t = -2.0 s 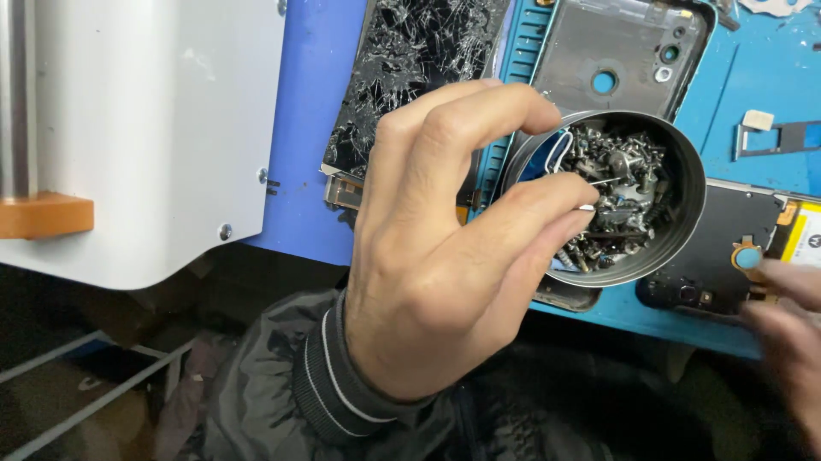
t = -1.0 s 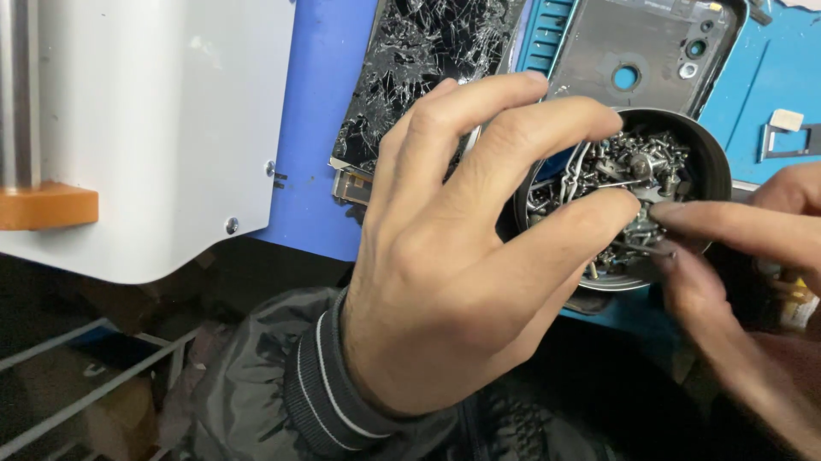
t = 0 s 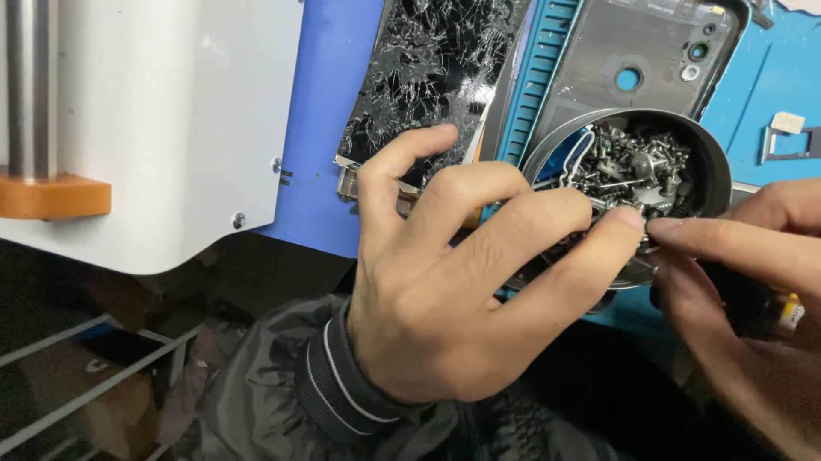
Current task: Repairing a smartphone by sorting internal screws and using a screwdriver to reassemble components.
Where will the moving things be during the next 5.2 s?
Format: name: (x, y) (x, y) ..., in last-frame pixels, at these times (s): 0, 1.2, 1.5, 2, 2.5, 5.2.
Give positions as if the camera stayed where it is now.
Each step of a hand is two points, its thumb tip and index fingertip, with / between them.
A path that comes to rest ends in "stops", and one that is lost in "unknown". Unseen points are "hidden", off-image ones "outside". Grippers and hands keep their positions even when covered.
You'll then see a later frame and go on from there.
left hand: (605, 246)/(626, 214) (596, 238)/(603, 220) (601, 245)/(604, 213) (610, 250)/(612, 196) (575, 239)/(598, 204) (596, 256)/(632, 206)
right hand: (669, 283)/(663, 226) (620, 273)/(629, 247) (634, 280)/(635, 256) (657, 283)/(656, 243) (633, 258)/(639, 223) (625, 234)/(654, 213)

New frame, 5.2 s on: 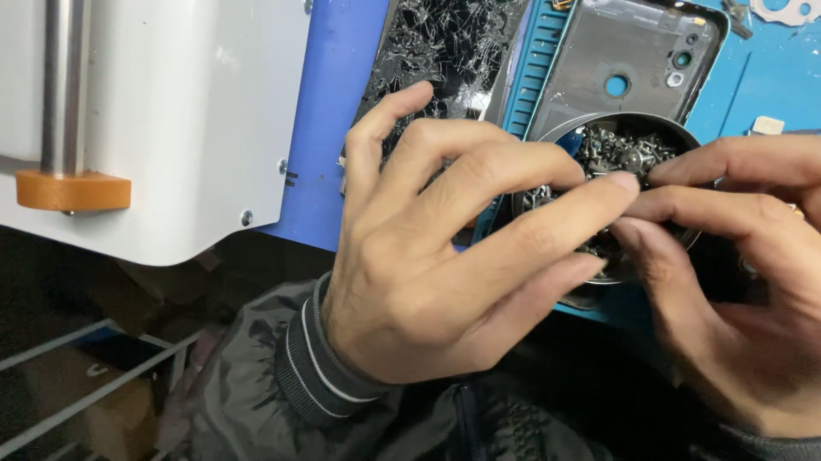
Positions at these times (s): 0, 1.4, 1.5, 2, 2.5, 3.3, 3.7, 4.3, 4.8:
left hand: (587, 247)/(619, 198) (551, 213)/(589, 160) (547, 233)/(599, 191) (584, 236)/(591, 203) (580, 225)/(604, 190) (558, 209)/(610, 177) (567, 211)/(615, 182) (568, 212)/(610, 177) (569, 209)/(612, 173)
right hand: (618, 230)/(646, 209) (620, 239)/(627, 204) (619, 240)/(625, 205) (626, 233)/(635, 204) (618, 229)/(644, 192) (631, 227)/(639, 197) (626, 225)/(643, 199) (633, 225)/(648, 192) (625, 214)/(650, 191)

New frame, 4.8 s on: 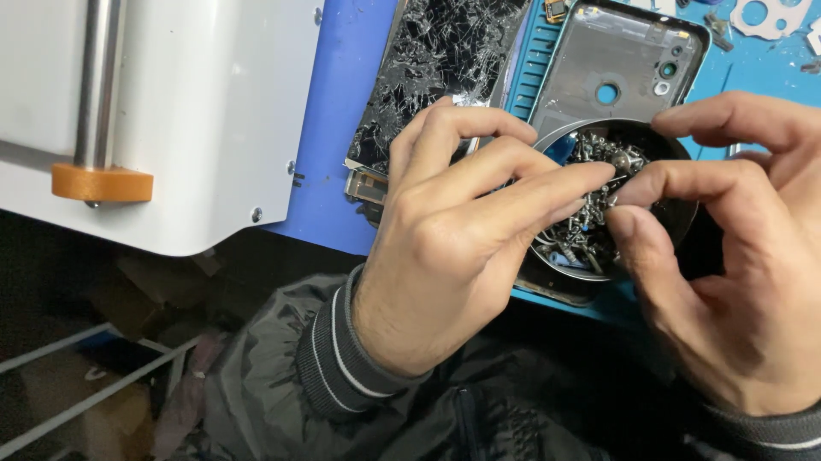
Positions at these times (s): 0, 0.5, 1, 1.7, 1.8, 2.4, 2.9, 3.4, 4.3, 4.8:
tiny dark screw: (612, 202) (686, 197) (791, 230) (726, 239) (709, 237) (693, 257) (651, 216) hidden hidden hidden
left hand: (564, 211)/(601, 177) (572, 211)/(608, 180) (568, 224)/(602, 192) (596, 218)/(631, 167) (628, 236)/(656, 204) (591, 244)/(623, 222) (541, 212)/(563, 180) (570, 230)/(586, 197) (577, 224)/(575, 215) (586, 221)/(581, 219)
right hand: (616, 220)/(638, 199) (688, 207)/(688, 193) (774, 242)/(754, 248) (714, 243)/(692, 245) (706, 244)/(688, 247) (706, 267)/(699, 274) (673, 239)/(676, 228) (648, 251)/(662, 195) (633, 242)/(655, 214) (657, 241)/(646, 213)

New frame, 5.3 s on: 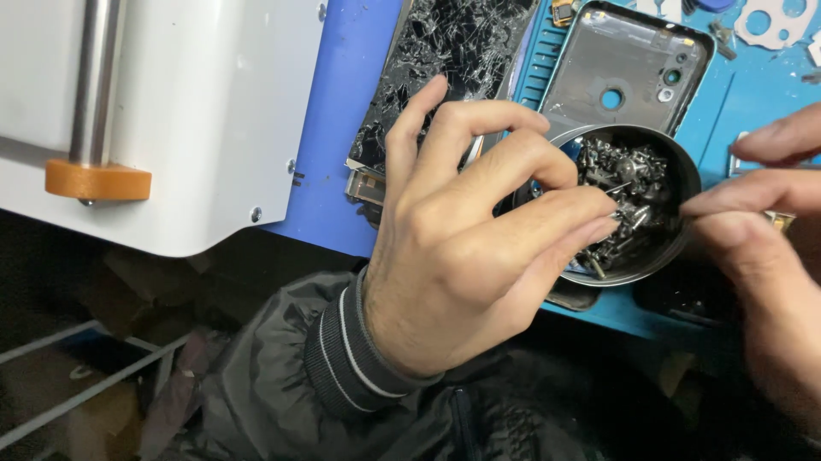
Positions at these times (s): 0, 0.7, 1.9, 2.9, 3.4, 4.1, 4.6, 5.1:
tiny metal screw: (684, 218) outside hidden hidden outside hidden hidden hidden
left hand: (596, 219)/(592, 222) (594, 228)/(595, 222) outside outside outside outside outside outside
right hand: (714, 223)/(701, 227) (819, 220)/(785, 249) outside outside unknown

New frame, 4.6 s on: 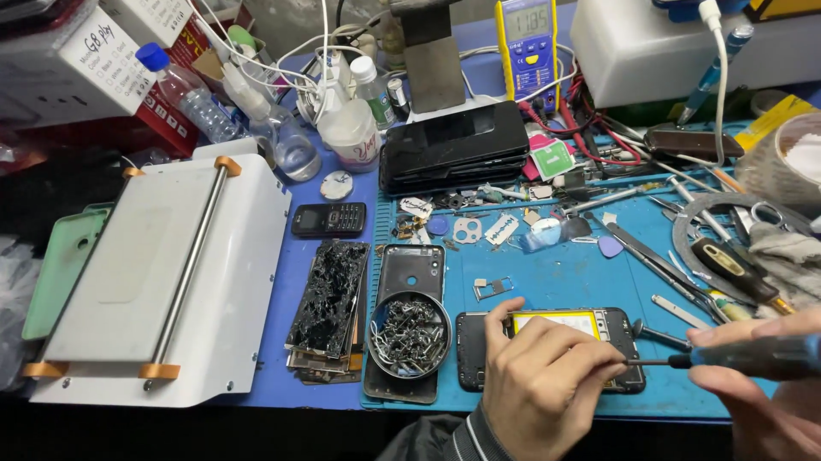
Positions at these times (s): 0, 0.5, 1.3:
black and blue screwdriver: (731, 357) (712, 341) (684, 384)
left hand: (617, 364)/(612, 365) (613, 369)/(614, 367) (601, 385)/(597, 376)
right hand: (716, 366)/(768, 314) (747, 339)/(768, 294) (716, 424)/(715, 416)

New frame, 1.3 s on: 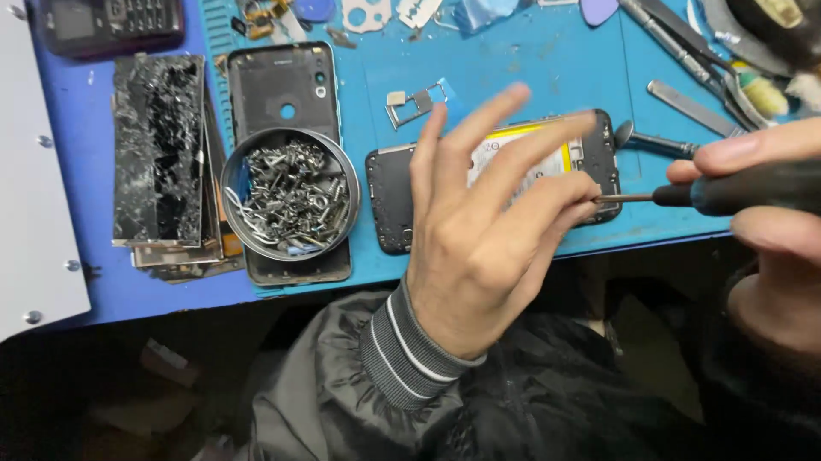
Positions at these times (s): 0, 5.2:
black and blue screwdriver: (725, 193) (705, 184)
left hand: (593, 209)/(590, 199) (605, 240)/(622, 206)
right hand: (724, 232)/(745, 229) (723, 181)/(727, 130)

